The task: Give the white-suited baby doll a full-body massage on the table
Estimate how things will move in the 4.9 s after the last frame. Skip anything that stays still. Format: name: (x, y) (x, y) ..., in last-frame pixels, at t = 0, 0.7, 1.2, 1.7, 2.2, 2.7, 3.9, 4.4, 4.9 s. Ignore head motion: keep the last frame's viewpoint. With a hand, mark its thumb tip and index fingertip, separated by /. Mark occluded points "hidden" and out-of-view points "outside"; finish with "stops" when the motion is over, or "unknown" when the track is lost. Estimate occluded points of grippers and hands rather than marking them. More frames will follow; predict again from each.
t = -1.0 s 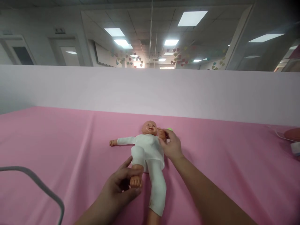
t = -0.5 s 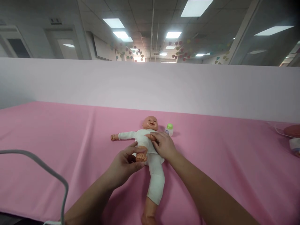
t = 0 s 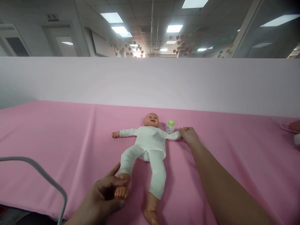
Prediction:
left hand: (125, 201)/(128, 184) (126, 178)/(126, 162) (145, 166)/(146, 152) (128, 208)/(131, 187) (131, 210)/(134, 191) (145, 172)/(144, 160) outside/(136, 218) (142, 179)/(143, 170) (141, 184)/(142, 171)
right hand: (180, 130)/(184, 128) (163, 128)/(166, 117) (155, 139)/(150, 136) (181, 127)/(185, 125) (181, 130)/(187, 126) (155, 136)/(151, 129) (180, 131)/(189, 128) (159, 135)/(156, 127) (162, 132)/(165, 124)

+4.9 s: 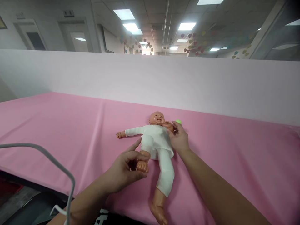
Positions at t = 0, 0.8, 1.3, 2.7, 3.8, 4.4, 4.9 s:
left hand: (147, 174)/(149, 163) (116, 202)/(139, 182) (115, 207)/(119, 152) (128, 124)/(125, 127) (155, 135)/(157, 138) (125, 119)/(127, 121) (131, 119)/(131, 120)
right hand: (168, 130)/(171, 122) (188, 134)/(191, 135) (190, 145)/(193, 138) (195, 195)/(202, 180) (162, 147)/(163, 134) (179, 206)/(171, 186) (175, 203)/(170, 184)

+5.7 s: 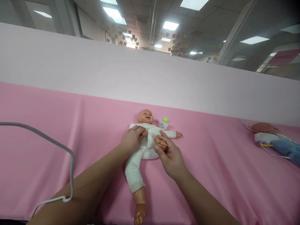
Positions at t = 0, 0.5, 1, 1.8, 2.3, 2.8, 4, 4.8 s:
left hand: (144, 134)/(147, 133) (113, 119)/(115, 120) (122, 120)/(121, 119) (145, 133)/(149, 129) (115, 120)/(116, 122) unknown
right hand: (156, 147)/(157, 136) (168, 199)/(169, 177) (170, 205)/(169, 187) (157, 155)/(156, 142) (170, 201)/(169, 185) (170, 207)/(167, 191) (166, 193)/(169, 167) (171, 203)/(170, 181)

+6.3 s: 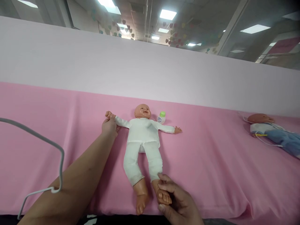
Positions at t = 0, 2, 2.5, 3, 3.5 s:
right hand: (160, 207)/(160, 187) (165, 209)/(163, 184) (157, 153)/(156, 141) (162, 169)/(161, 152) (160, 213)/(154, 191)

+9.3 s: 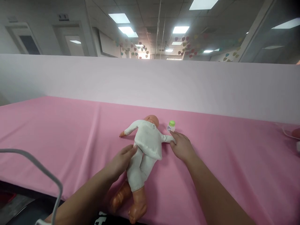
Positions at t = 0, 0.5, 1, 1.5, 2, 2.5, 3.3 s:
baby doll in white suit: (147, 143) (153, 143) (152, 143) (148, 143) stops
left hand: (138, 146)/(143, 148) (157, 171)/(156, 171) unknown
right hand: (173, 141)/(170, 132) (162, 142)/(160, 136) (160, 143)/(159, 137) (153, 149)/(153, 138) (156, 167)/(149, 152) (148, 167)/(148, 149) (145, 163)/(150, 140)

